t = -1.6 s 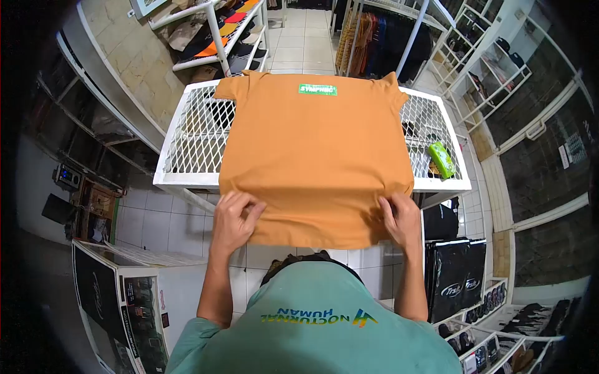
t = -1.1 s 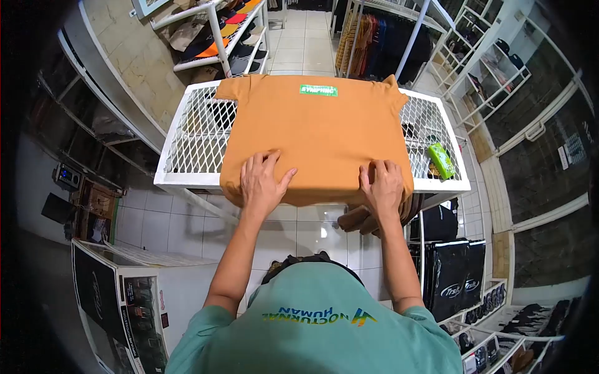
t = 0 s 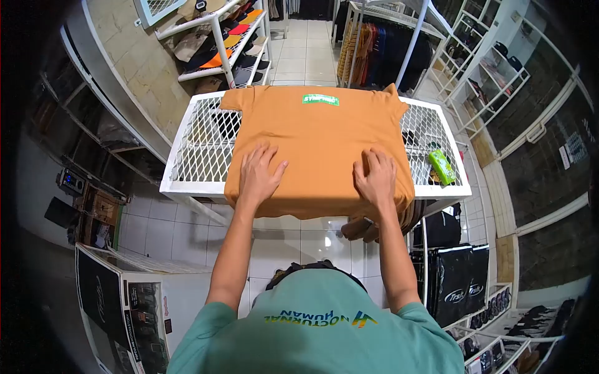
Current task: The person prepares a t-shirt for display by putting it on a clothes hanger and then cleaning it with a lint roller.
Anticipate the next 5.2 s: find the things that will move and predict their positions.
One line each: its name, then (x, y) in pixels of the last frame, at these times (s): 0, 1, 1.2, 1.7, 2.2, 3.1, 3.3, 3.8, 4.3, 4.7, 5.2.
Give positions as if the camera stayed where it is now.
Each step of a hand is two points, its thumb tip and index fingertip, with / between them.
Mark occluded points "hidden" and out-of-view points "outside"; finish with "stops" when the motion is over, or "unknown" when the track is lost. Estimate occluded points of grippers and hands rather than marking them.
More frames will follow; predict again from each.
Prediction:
orange t-shirt: (318, 150) (320, 162) (320, 155) (320, 155) (318, 150) (306, 148) (308, 146) (308, 146) (235, 205) (287, 214) (381, 242)
white clothes hanger: hidden (332, 85) (332, 85) (332, 85) (332, 85) (322, 80) (324, 71) (323, 18) (236, 89) (300, 120) (391, 194)
left hand: (284, 164)/(274, 147) (275, 193)/(269, 192) (292, 174)/(283, 170) (290, 174)/(278, 150) (297, 159)/(275, 140) (297, 159)/(275, 139) (296, 159)/(275, 140) (284, 146)/(269, 127) (224, 112)/(223, 81) (251, 143)/(250, 108) (367, 195)/(356, 164)
right hand: (358, 165)/(367, 151) (380, 186)/(386, 192) (370, 172)/(378, 176) (369, 173)/(385, 159) (354, 150)/(366, 137) (327, 74)/(331, 75) (329, 37)/(330, 39) outside outside (397, 173)/(406, 153) (440, 163)/(444, 155)

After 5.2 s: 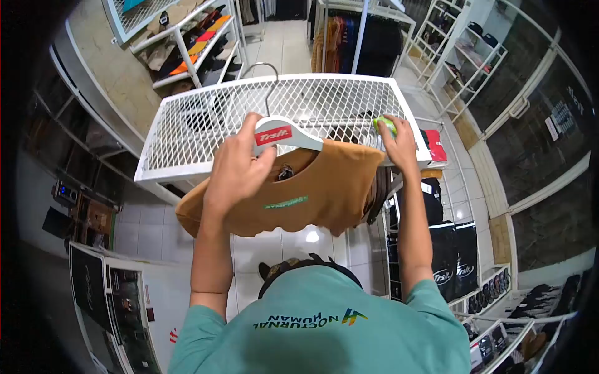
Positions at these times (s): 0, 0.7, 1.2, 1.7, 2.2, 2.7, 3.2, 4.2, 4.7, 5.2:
orange t-shirt: (295, 196) (241, 253) (216, 249) (218, 236) (227, 230) (232, 226) (238, 227) (230, 198) (228, 202) (229, 234)
white clothes hanger: (275, 137) (189, 196) (167, 205) (175, 196) (186, 189) (193, 187) (214, 211) (226, 231) (222, 231) (198, 235)
green lint brush: (385, 126) (271, 172) (248, 175) (268, 162) (283, 161) (303, 156) (314, 150) (332, 134) (327, 133) (310, 148)
left hand: (270, 148)/(260, 123) (192, 188)/(190, 197) (168, 196)/(172, 202) (180, 187)/(183, 191) (192, 180)/(194, 188) (199, 179)/(200, 187) (220, 214)/(224, 194) (221, 229)/(230, 209) (219, 234)/(224, 210) (197, 237)/(201, 222)
right hand: (380, 125)/(387, 118) (267, 184)/(276, 154) (244, 188)/(249, 158) (258, 174)/(269, 148) (271, 171)/(286, 145) (284, 167)/(301, 143) (305, 156)/(315, 133) (323, 139)/(334, 120) (315, 140)/(325, 120) (302, 154)/(309, 132)

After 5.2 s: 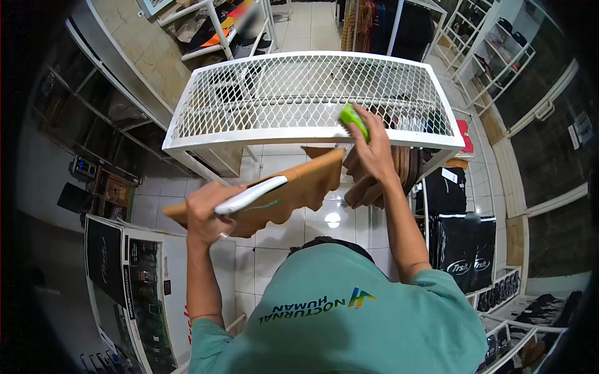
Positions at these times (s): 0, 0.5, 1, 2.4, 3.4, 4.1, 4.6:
orange t-shirt: (271, 201) (248, 220) (202, 241) (231, 215) (235, 204) (244, 198) (227, 184)
white clothes hanger: (241, 199) (200, 158) (154, 219) (180, 200) (201, 196) (226, 205) (236, 205)
green lint brush: (354, 122) (265, 176) (212, 195) (296, 115) (286, 131) (302, 105) (296, 108)
left hand: (235, 204)/(243, 187) (205, 170)/(176, 158) (156, 217)/(165, 220) (175, 198)/(190, 205) (210, 200)/(205, 188) (219, 219)/(222, 192) (223, 212)/(231, 191)
right hand: (349, 126)/(356, 105) (263, 210)/(254, 171) (210, 212)/(204, 176) (281, 126)/(301, 97) (280, 149)/(288, 106) (296, 116)/(301, 88) (290, 119)/(291, 92)

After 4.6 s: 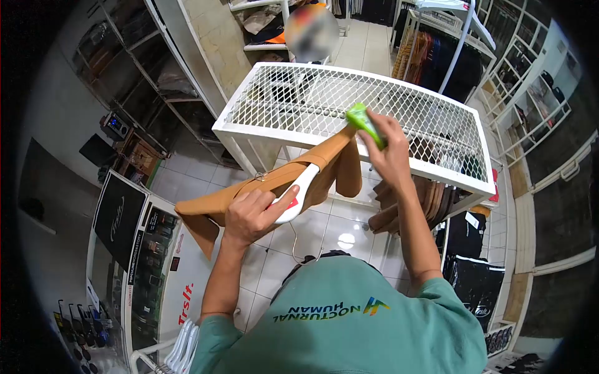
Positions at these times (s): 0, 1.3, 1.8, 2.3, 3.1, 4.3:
orange t-shirt: (290, 180) (355, 203) (373, 220) (364, 247) (397, 191) (411, 200)
white clothes hanger: (292, 201) (339, 193) (371, 200) (395, 191) (408, 157) hidden
green lint brush: (364, 125) (455, 150) (463, 151) stops
left hand: (277, 206)/(294, 187) (336, 206)/(350, 185) (374, 211)/(370, 198) (396, 205)/(400, 197) (400, 202)/(397, 191) (426, 200)/(423, 192)
right hand: (361, 135)/(368, 111) (452, 151)/(462, 144) (459, 183)/(467, 177) (366, 247)/(368, 242) (397, 203)/(398, 196) (433, 211)/(439, 203)

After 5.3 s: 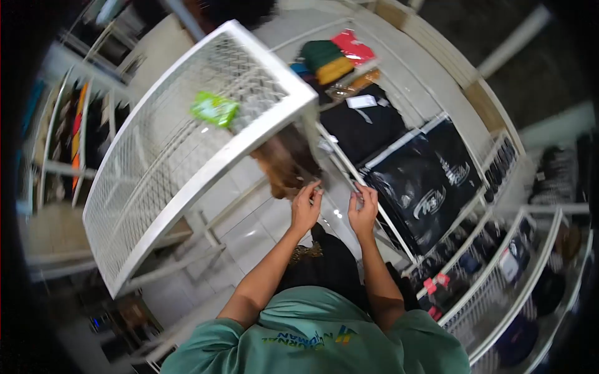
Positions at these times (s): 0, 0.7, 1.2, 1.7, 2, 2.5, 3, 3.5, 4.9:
black plastic mailer bag: (415, 194) (422, 188) (411, 182) (394, 189) (395, 189) (261, 170) (106, 216) (112, 224) (121, 212)
left hand: (320, 190)/(318, 181) (385, 210)/(383, 208) (380, 182)/(382, 195) (380, 196)/(376, 195) (365, 195)/(363, 185) (202, 241)/(193, 215) (78, 187)/(71, 169) (113, 273)/(107, 270) (107, 254)/(111, 256)
right hand: (353, 196)/(356, 183) (402, 209)/(405, 203) (395, 198)/(395, 197) (423, 187)/(429, 187) (420, 207)/(422, 209) (346, 225)/(346, 189) (138, 238)/(141, 229) (135, 182)/(144, 165) (143, 178)/(149, 169)

